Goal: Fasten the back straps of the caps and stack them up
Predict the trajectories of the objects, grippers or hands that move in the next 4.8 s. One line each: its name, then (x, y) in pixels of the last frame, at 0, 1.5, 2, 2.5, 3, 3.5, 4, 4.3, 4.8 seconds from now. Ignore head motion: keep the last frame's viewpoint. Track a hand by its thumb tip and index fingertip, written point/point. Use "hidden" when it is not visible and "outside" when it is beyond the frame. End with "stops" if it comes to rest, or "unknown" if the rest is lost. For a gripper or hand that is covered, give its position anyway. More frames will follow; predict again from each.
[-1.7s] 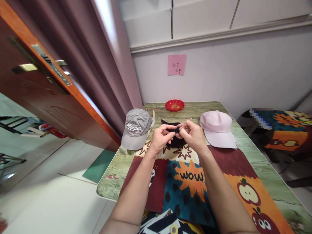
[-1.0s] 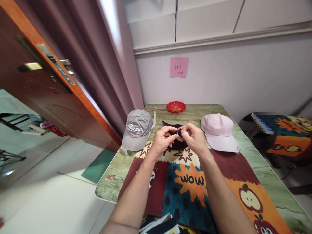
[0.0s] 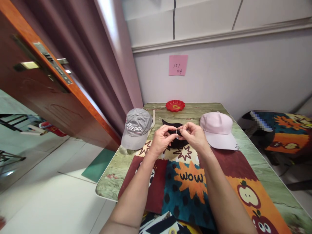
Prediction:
left hand: (179, 135)/(177, 131) (180, 139)/(180, 134) (175, 135)/(173, 130) (175, 134)/(170, 129) (175, 132)/(172, 136) (173, 132)/(169, 135) (173, 132)/(171, 134) (167, 132)/(165, 133) (167, 130)/(165, 126)
right hand: (178, 129)/(183, 132) (178, 133)/(183, 135) (175, 137)/(174, 129) (175, 134)/(174, 130) (175, 134)/(175, 131) (174, 135)/(174, 130) (174, 135)/(174, 130) (175, 134)/(174, 130) (180, 133)/(180, 130)

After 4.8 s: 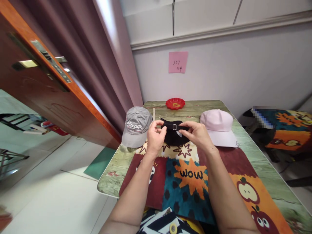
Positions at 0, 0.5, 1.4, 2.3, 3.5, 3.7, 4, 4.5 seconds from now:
left hand: (166, 127)/(165, 124) (175, 132)/(176, 127) (177, 133)/(177, 127) (171, 128)/(168, 130) (174, 129)/(173, 130) (173, 128)/(171, 129) (173, 129)/(170, 129) (164, 132)/(172, 126)
right hand: (180, 130)/(179, 127) (179, 129)/(177, 128) (179, 129)/(179, 132) (175, 134)/(173, 125) (177, 130)/(177, 130) (178, 128)/(178, 131) (186, 124)/(183, 122) (191, 136)/(185, 133)

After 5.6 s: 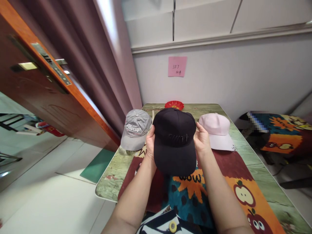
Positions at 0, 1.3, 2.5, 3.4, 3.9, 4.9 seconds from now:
black baseball cap: (175, 140) (216, 121) hidden (216, 130) stops
gray "Always" baseball cap: (136, 129) (136, 129) (136, 129) (136, 129) (136, 129) (135, 122)
left hand: (153, 124)/(166, 122) (177, 154)/(178, 157) (177, 155)/(178, 158) (178, 157)/(179, 160) (137, 127)/(135, 123) (131, 112)/(130, 111)
right hand: (194, 122)/(185, 123) (228, 138)/(229, 136) unknown

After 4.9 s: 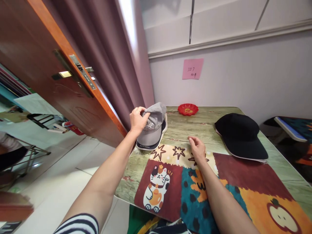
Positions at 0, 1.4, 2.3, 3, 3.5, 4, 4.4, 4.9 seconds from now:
gray "Always" baseball cap: (153, 124) (194, 139) (188, 147) (188, 150) (191, 151) (191, 151) (188, 150) (188, 151)
left hand: (149, 113)/(148, 113) (185, 136)/(181, 131) (182, 133)/(183, 126) (182, 139)/(183, 132) (191, 138)/(189, 134) (189, 138)/(189, 134) (186, 137)/(185, 132) (188, 138)/(186, 132)
right hand: (190, 138)/(188, 138) (225, 123)/(218, 116) (198, 128)/(194, 132) (190, 133)/(193, 140) (191, 132)/(193, 137) (189, 133)/(191, 136) (198, 127)/(195, 133) (190, 132)/(192, 139)

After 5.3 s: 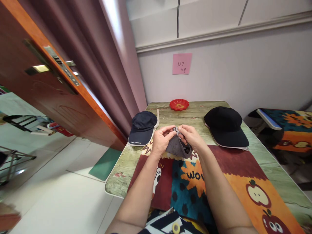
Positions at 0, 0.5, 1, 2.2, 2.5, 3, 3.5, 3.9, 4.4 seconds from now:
left hand: (176, 132)/(175, 127) (177, 134)/(177, 129) (177, 135)/(178, 130) (171, 130)/(168, 132) (169, 128)/(165, 130) (176, 130)/(173, 132) (177, 137)/(173, 132) (179, 135)/(174, 130) (177, 133)/(172, 130)
right hand: (177, 128)/(180, 134) (177, 129)/(179, 134) (177, 129)/(179, 134) (173, 136)/(173, 132) (174, 137)/(175, 132) (174, 135)/(171, 132) (176, 131)/(175, 131) (180, 125)/(179, 132) (180, 126)/(178, 127)

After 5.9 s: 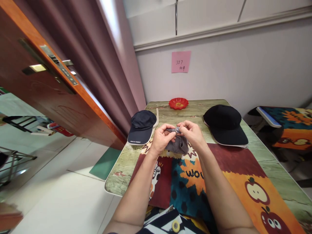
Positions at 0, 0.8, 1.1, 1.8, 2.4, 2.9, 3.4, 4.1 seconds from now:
left hand: (178, 133)/(174, 130) (181, 139)/(178, 132) (180, 137)/(176, 132) (174, 132)/(173, 130) (174, 130)/(173, 131) unknown
right hand: (179, 129)/(181, 130) (180, 135)/(183, 136) (178, 132)/(179, 132) (174, 134)/(173, 130) (176, 133)/(172, 130) (177, 134)/(173, 130) (177, 134)/(173, 130) (178, 135)/(180, 141)

